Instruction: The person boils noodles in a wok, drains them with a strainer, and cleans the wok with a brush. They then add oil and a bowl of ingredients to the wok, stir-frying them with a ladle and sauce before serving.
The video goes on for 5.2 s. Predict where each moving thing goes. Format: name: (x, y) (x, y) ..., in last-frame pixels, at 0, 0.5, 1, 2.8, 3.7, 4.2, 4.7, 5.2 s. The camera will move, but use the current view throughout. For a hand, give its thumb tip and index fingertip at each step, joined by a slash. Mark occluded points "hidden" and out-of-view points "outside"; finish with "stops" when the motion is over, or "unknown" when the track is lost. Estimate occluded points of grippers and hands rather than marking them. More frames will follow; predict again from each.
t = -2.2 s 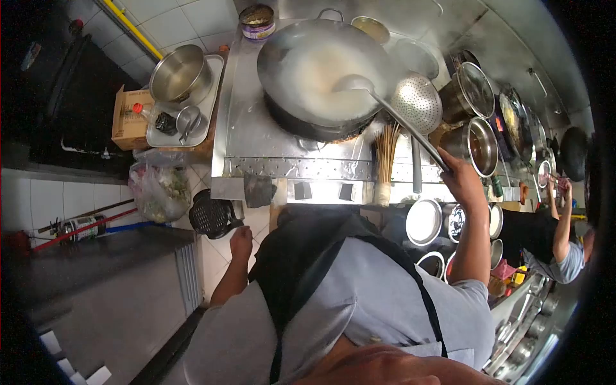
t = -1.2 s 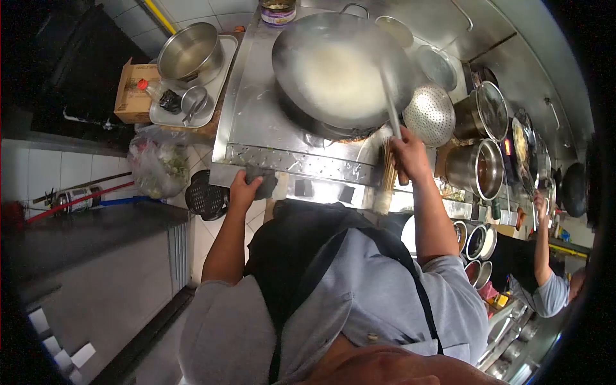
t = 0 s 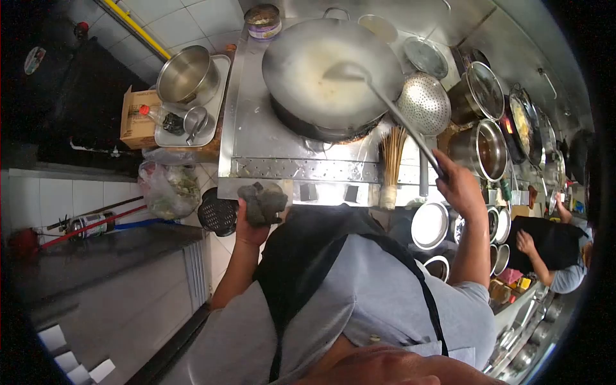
large black wok: (332, 75) (332, 75) (332, 75) (332, 75) (333, 77) (343, 79) (376, 77) (399, 73)
steel ladle with wooden grip: (393, 111) (380, 92) (377, 112) (389, 78) (381, 42) (420, 48) (460, 64) (478, 72)
dark gray cloth: (263, 203) (278, 205) (297, 209) (307, 157) (333, 138) (330, 152) (345, 140) (366, 134)
left hand: (235, 199)/(257, 187) (259, 196)/(279, 187) (301, 209)/(303, 199) (310, 157)/(304, 145) (332, 123)/(334, 124) (337, 137)/(338, 138) (372, 140)/(370, 141) (396, 137)/(388, 137)
right hand: (443, 182)/(436, 149) (401, 146)/(401, 121) (396, 138)/(390, 138) (400, 121)/(403, 97) (396, 60)/(390, 45) (437, 73)/(430, 69) (474, 95)/(464, 80) (485, 103)/(479, 94)

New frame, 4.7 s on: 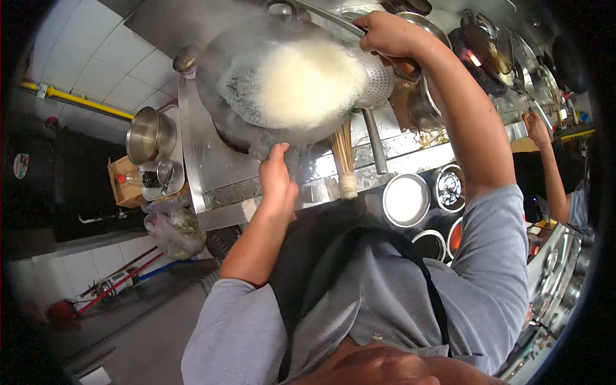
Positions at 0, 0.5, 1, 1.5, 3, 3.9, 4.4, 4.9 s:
large black wok: (279, 77) (294, 63) (306, 43) (315, 41) (255, 86) stops
steel ladle with wooden grip: (337, 21) (371, 16) (419, 24) (454, 54) (375, 51) (331, 88) (315, 114) (373, 43)
dark gray cloth: (274, 149) (305, 136) (323, 124) (327, 126) (248, 150) (239, 154) (236, 213) (233, 208)
left hand: (284, 145)/(287, 144) (308, 131)/(304, 134) (329, 119)/(313, 112) (335, 125)/(315, 113) (242, 141)/(251, 147) (243, 141)/(252, 141) (240, 204)/(236, 201) (292, 206)/(288, 203)
right hand: (368, 46)/(356, 35) (397, 46)/(389, 40) (439, 55)/(428, 46) (459, 77)/(449, 59) (375, 60)/(375, 62) (375, 123)/(363, 117) (349, 191)/(352, 160) (376, 65)/(379, 65)

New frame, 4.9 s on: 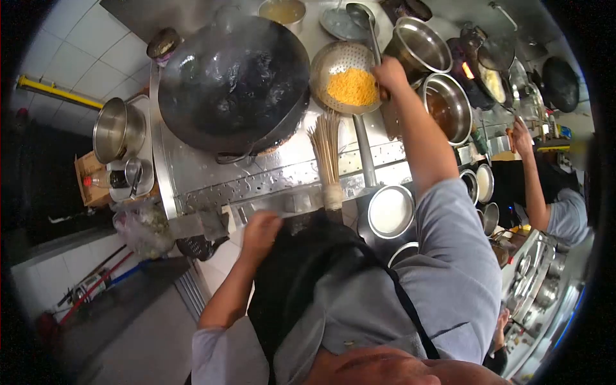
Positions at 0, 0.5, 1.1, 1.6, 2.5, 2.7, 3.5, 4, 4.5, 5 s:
steel ladle with wooden grip: (374, 46) (385, 48) (425, 126) (405, 133) (389, 140) (396, 97) (395, 71) (407, 138) (389, 137) (382, 62)
perforated steel strainer: (346, 79) (346, 79) (352, 86) (347, 85) (350, 89) (347, 84) (346, 86) (348, 83) (349, 89) (346, 92)
yellow noodles: (351, 87) (351, 87) (354, 94) (352, 87) (346, 97) (348, 88) (347, 90) (345, 93) stops
left hand: (276, 220)/(270, 215) (371, 158)/(353, 155) (351, 161)/(350, 161) (343, 163)/(340, 160) (352, 171)/(348, 170) (349, 168)/(344, 166) (343, 166)/(343, 170) (342, 164)/(342, 168) (340, 171)/(337, 171) (338, 173)/(338, 175)
right hand: (374, 70)/(377, 69) (395, 52)/(392, 57) (428, 159)/(418, 154) (418, 195)/(420, 165) (401, 205)/(401, 179) (403, 153)/(408, 128) (412, 94)/(400, 92) (415, 190)/(412, 164) (410, 205)/(408, 175) (389, 101)/(389, 85)

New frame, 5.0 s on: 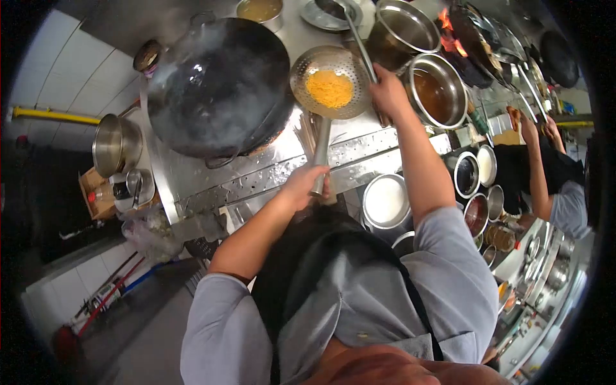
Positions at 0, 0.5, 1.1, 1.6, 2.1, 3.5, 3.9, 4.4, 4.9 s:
steel ladle with wooden grip: (361, 48) (359, 37) (384, 120) (385, 129) (389, 131) (399, 147) (397, 146) (377, 158) (384, 150)
perforated steel strainer: (330, 83) (331, 83) (333, 84) (335, 90) (349, 88) (351, 100) (358, 75) (338, 89) (346, 88)
yellow noodles: (329, 89) (327, 88) (331, 90) (332, 93) (351, 93) (358, 106) (359, 70) (350, 88) (356, 75)
left hand: (325, 167)/(326, 170) (328, 163)/(330, 167) (337, 161)/(337, 163) (333, 169)/(332, 168) (336, 184)/(334, 181) (329, 192)/(330, 186) (323, 190)/(317, 179) (326, 171)/(327, 166) (313, 175)/(313, 168)
right hand: (372, 89)/(372, 71) (376, 50)/(369, 53) (397, 172)/(395, 148) (404, 197)/(408, 165) (396, 207)/(405, 188) (397, 219)/(408, 205) (390, 217)/(387, 199) (398, 221)/(377, 201) (398, 205)/(376, 182)

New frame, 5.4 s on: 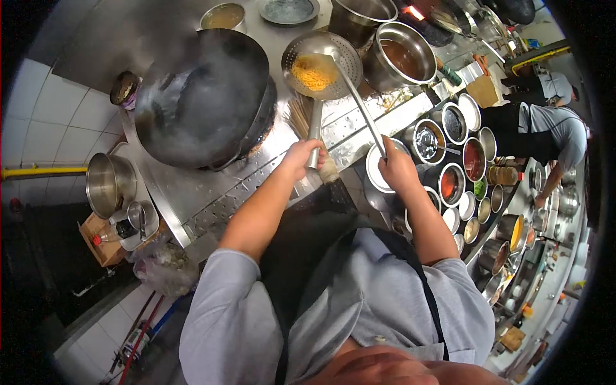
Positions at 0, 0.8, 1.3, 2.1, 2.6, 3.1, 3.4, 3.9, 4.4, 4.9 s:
steel ladle with wooden grip: (358, 104) (358, 112) (372, 115) (360, 106) (384, 95) (366, 98) (389, 84) (363, 115) (421, 141) (463, 322)
perforated steel strainer: (321, 66) (312, 53) (322, 67) (308, 42) (317, 64) (317, 62) (315, 25) (319, 57) (322, 64) (322, 64)
yellow noodles: (313, 73) (300, 64) (319, 73) (300, 60) (327, 45) (308, 71) (300, 34) (307, 74) (342, 38) (488, 185)
left hand: (321, 144)/(320, 145) (317, 144)/(309, 140) (328, 148)/(328, 147) (314, 135)/(303, 129) (324, 140)/(321, 138) (324, 145)/(321, 141) (323, 130)/(316, 123) (321, 140)/(319, 136) (298, 154)/(290, 142) (369, 233)/(373, 230)
right hand: (384, 160)/(385, 137) (384, 155)/(364, 145) (391, 166)/(384, 146) (389, 145)/(369, 137) (411, 136)/(387, 128) (393, 164)/(393, 135) (393, 151)/(396, 128) (392, 149)/(369, 145) (432, 199)/(407, 172) (429, 363)/(432, 336)

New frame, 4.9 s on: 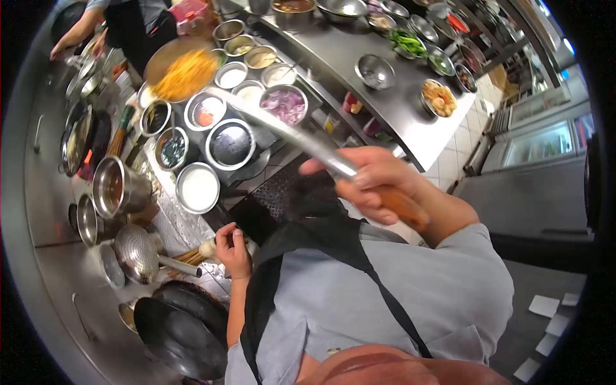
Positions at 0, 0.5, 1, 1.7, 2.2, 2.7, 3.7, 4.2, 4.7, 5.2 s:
steel ladle with wooden grip: (279, 128) (427, 111) (415, 91) (137, 238) (112, 269) (100, 261) (119, 229) (114, 252) (112, 272) (109, 279)
perforated steel strainer: (137, 254) (137, 254) (137, 254) (136, 261) (135, 265) (122, 270) (129, 266) (131, 278) stops
yellow noodles: (185, 75) (377, 59) (377, 59) hidden hidden hidden hidden hidden hidden hidden
left hand: (235, 230)/(232, 225) (303, 168)/(302, 165) (298, 177)/(294, 170) (226, 294)/(224, 290) (185, 256)/(188, 255) (162, 260)/(164, 261) (176, 258)/(183, 258) (223, 299)/(225, 283) (290, 323)/(298, 328) (272, 328)/(277, 330)
right hand: (359, 181)/(315, 171) (442, 148)/(432, 134) (421, 135)/(420, 114) (164, 241)/(159, 234) (116, 266)/(119, 265) (104, 252)/(109, 254) (157, 210)/(144, 207) (134, 244)/(125, 242) (111, 267)/(113, 266) (106, 267)/(114, 272)

